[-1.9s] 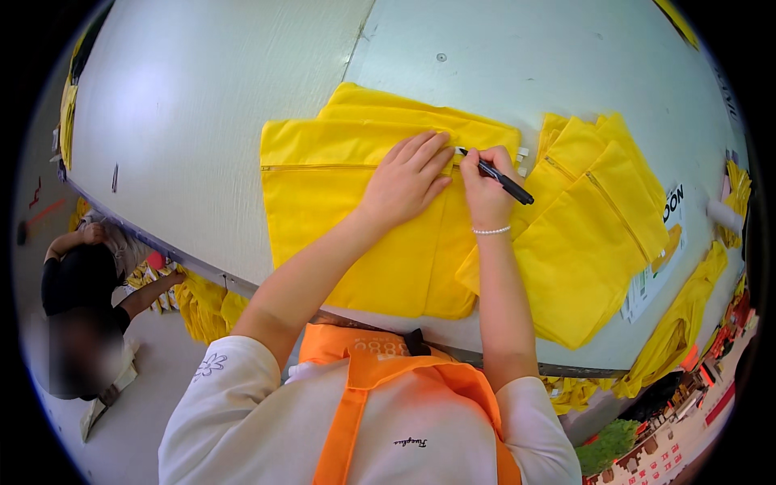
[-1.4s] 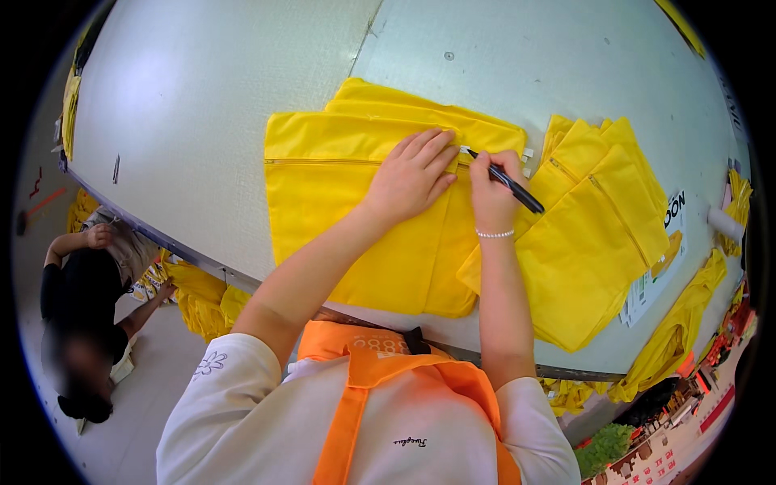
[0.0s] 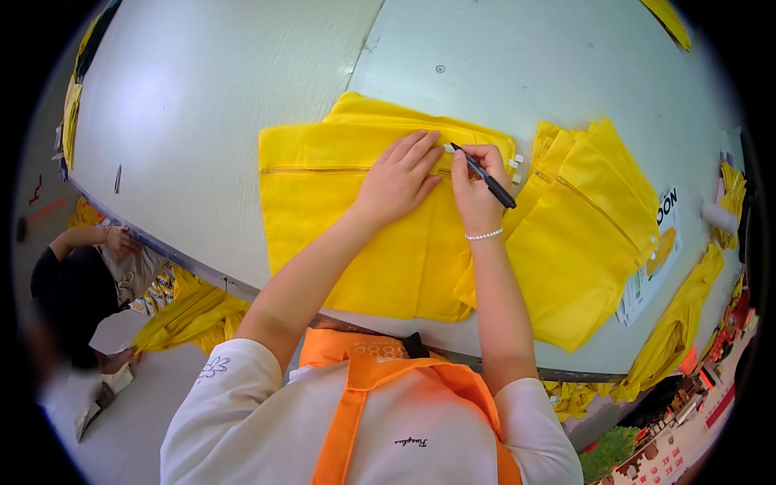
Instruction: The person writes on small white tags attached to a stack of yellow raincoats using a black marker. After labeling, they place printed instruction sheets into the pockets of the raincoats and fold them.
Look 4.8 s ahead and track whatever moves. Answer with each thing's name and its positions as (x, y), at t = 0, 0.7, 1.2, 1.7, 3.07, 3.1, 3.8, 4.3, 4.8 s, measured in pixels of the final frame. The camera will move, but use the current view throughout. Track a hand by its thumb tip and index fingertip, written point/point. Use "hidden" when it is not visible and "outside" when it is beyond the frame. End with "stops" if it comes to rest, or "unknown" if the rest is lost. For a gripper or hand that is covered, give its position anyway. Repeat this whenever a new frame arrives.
black marker: (485, 177) (489, 181) (484, 263) (570, 271) (496, 196) (505, 187) (493, 190) (439, 220) (635, 303)
yellow zippered pouch: (343, 221) (343, 221) (425, 217) (572, 270) (564, 267) (564, 267) (564, 267) (564, 267) hidden
yellow zippered pouch: hidden hidden hidden (370, 223) (358, 223) (358, 223) (358, 223) (358, 225) (565, 253)
left hand: (438, 178)/(439, 148) (438, 177)/(440, 150) (429, 183)/(433, 150) (443, 192)/(446, 156) (442, 181)/(451, 159) (442, 182)/(450, 160) (443, 183)/(454, 162) (433, 180)/(442, 158) (490, 203)/(498, 161)
right hand: (457, 153)/(465, 154) (463, 154)/(468, 161) (490, 234)/(496, 230) (576, 239)/(586, 235) (484, 151)/(493, 136) (485, 154)/(489, 139) (468, 164)/(477, 174) (442, 204)/(447, 199) (640, 286)/(649, 287)

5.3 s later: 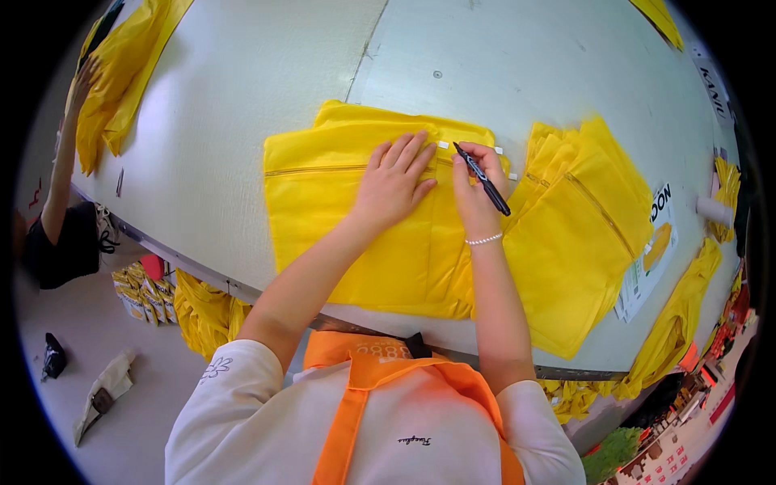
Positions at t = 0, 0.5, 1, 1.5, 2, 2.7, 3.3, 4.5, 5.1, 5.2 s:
black marker: (483, 179) (475, 171) (446, 193) (628, 295) (518, 207) (474, 187) (412, 217) (475, 191) (483, 202) (435, 219)
yellow zippered pouch: (347, 218) (348, 218) (348, 222) (558, 243) (554, 253) (554, 253) (554, 253) hidden hidden hidden
yellow zippered pouch: hidden hidden hidden (388, 210) (341, 224) (340, 224) (342, 224) (547, 257) stops
left hand: (433, 182)/(431, 147) (436, 178)/(433, 147) (425, 175)/(423, 145) (475, 201)/(478, 156) (422, 199)/(423, 167) (420, 186)/(430, 166) (403, 179)/(411, 157) (427, 189)/(430, 168) (423, 188)/(428, 167) (410, 183)/(413, 161)
right hand: (459, 156)/(464, 149) (449, 148)/(458, 156) (443, 174)/(446, 165) (624, 275)/(632, 275) (497, 182)/(492, 173) (447, 166)/(456, 175) (415, 214)/(419, 202) (449, 169)/(457, 178) (450, 179)/(457, 177) (426, 201)/(434, 192)

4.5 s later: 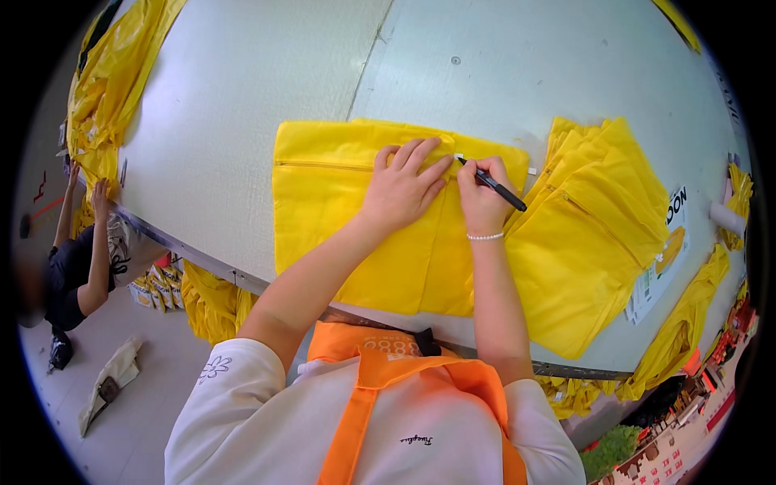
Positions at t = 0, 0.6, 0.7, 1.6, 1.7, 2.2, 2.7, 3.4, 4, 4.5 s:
black marker: (493, 184) (501, 197) (451, 212) (557, 260) (527, 216) (501, 189) (507, 191) (498, 189) (496, 192) (490, 265)
yellow zippered pouch: (354, 217) (354, 217) (353, 219) (557, 262) stops
yellow zippered pouch: (504, 155) (504, 155) (504, 155) (381, 211) (364, 210) (359, 208) (359, 208) (359, 208) (359, 208) (434, 223)
left hand: (443, 180)/(447, 159) (439, 179)/(445, 157) (426, 174)/(430, 151) (441, 207)/(456, 174) (427, 202)/(439, 171) (445, 184)/(455, 164) (446, 183)/(455, 163) (447, 183)/(455, 163) (443, 180)/(449, 156) (397, 159)/(391, 128)
right hand: (466, 160)/(475, 170) (467, 171)/(475, 169) (442, 193)/(451, 184) (565, 221)/(573, 199) (517, 188)/(510, 169) (472, 163)/(478, 172) (476, 164)/(481, 172) (472, 163)/(477, 173) (474, 166)/(479, 165) (487, 245)/(497, 243)

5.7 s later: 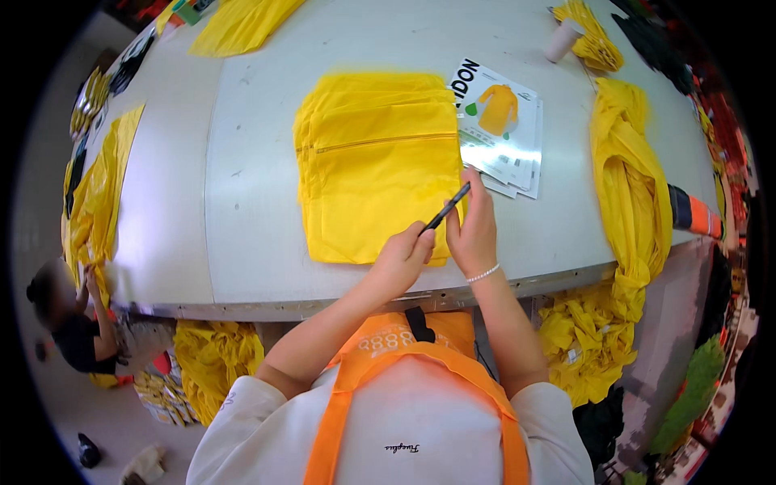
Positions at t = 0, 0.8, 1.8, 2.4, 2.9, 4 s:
black marker: (445, 210) (488, 210) (517, 159) (494, 138) (469, 114) (560, 184)
yellow zippered pouch: (382, 186) (390, 186) (313, 177) (300, 188) (309, 170) (301, 174)
stack of yellow pouches: (380, 167) (386, 166) (316, 153) (305, 160) (313, 147) (308, 153)
stack of printed sheets: (498, 126) (498, 126) (512, 117) stops
left hand: (430, 232)/(425, 249) (446, 253)/(439, 248) (385, 171)/(365, 134) (358, 148)/(344, 142) (386, 142)/(361, 125) (505, 181)/(510, 168)
right hand: (451, 204)/(472, 178) (475, 202)/(483, 193) (507, 175)/(508, 142) (484, 145)/(496, 128) (465, 114)/(468, 106) (565, 152)/(534, 173)

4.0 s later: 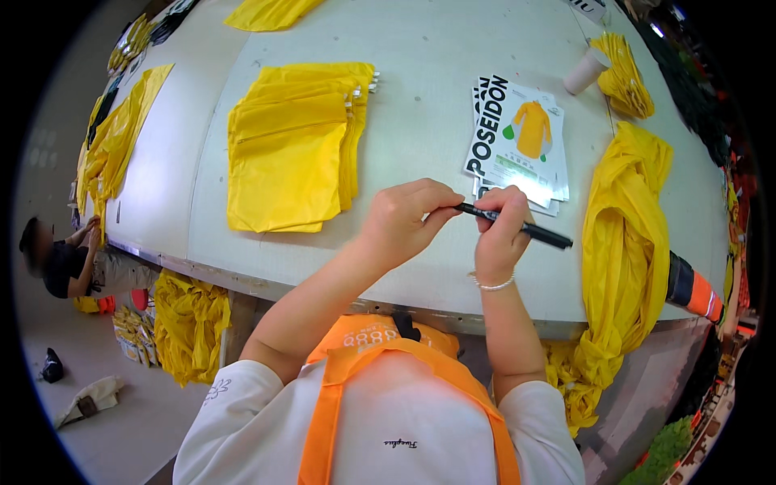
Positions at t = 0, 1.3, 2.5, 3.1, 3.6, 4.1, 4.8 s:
black marker: (512, 223) (592, 68) hidden hidden hidden hidden hidden
yellow zippered pouch: (285, 166) (285, 166) (288, 173) (303, 165) (225, 163) (208, 168) (208, 168)
stack of yellow pouches: (298, 145) (298, 145) (302, 149) (315, 155) (255, 171) (243, 164) (243, 164)
stack of printed sheets: (519, 142) (519, 142) (519, 142) (519, 142) (519, 142) (517, 148) (490, 194)
left hand: (450, 208)/(455, 195) (439, 187)/(426, 152) (279, 239)/(288, 240) (268, 194)/(275, 196) (196, 146)/(183, 138) (295, 217)/(286, 194) (443, 193)/(439, 180)
right hand: (523, 188)/(483, 205) (603, 86)/(601, 81) (341, 160)/(345, 118) (346, 86)/(371, 95) (346, 162)/(351, 165) (536, 179)/(556, 187) (508, 256)/(515, 237)

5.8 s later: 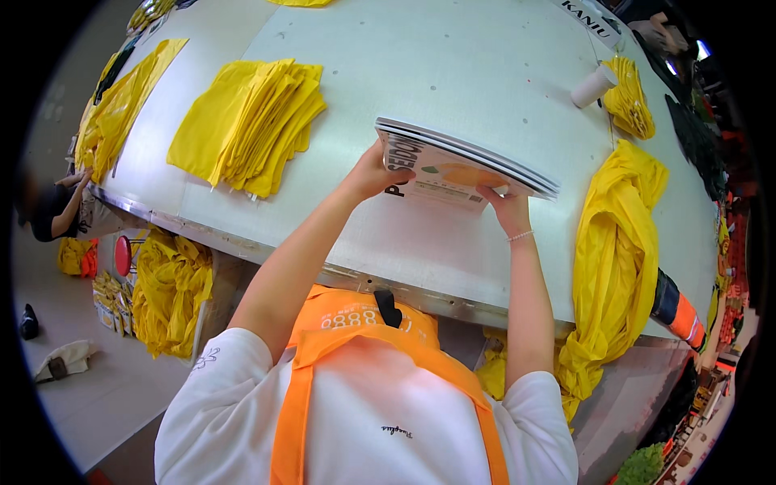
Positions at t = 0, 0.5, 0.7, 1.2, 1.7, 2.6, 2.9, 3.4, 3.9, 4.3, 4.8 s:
yellow zippered pouch: (212, 125) (212, 125) (212, 125) (212, 125) (212, 125) (224, 129) (226, 123) (222, 119) (264, 131) (267, 134) (290, 149)
stack of printed sheets: (462, 165) (451, 231) (426, 263) (443, 193) (463, 138) (494, 133) (503, 135) (486, 127) stops
single printed instruction sheet: hidden hidden hidden hidden hidden hidden hidden (519, 142) (432, 176) (359, 216) (385, 216)
left hand: (416, 171)/(408, 150) (378, 201)/(400, 229) (378, 226)/(401, 240) (396, 177)/(406, 175) (417, 132)/(405, 122) (254, 147)/(249, 140) (246, 146)/(251, 142) (246, 138)/(247, 118) (291, 166)/(286, 140) (281, 160)/(285, 147) (313, 193)/(320, 180)
right hand: (481, 191)/(486, 179) (483, 222)/(483, 219) (481, 227)/(476, 228) (554, 229)/(535, 198) (501, 195)/(506, 182) (537, 186)/(537, 194) (544, 192)/(544, 197) (549, 186)/(551, 193) (486, 228)/(482, 221) (424, 240)/(419, 237) (423, 249)/(421, 243)

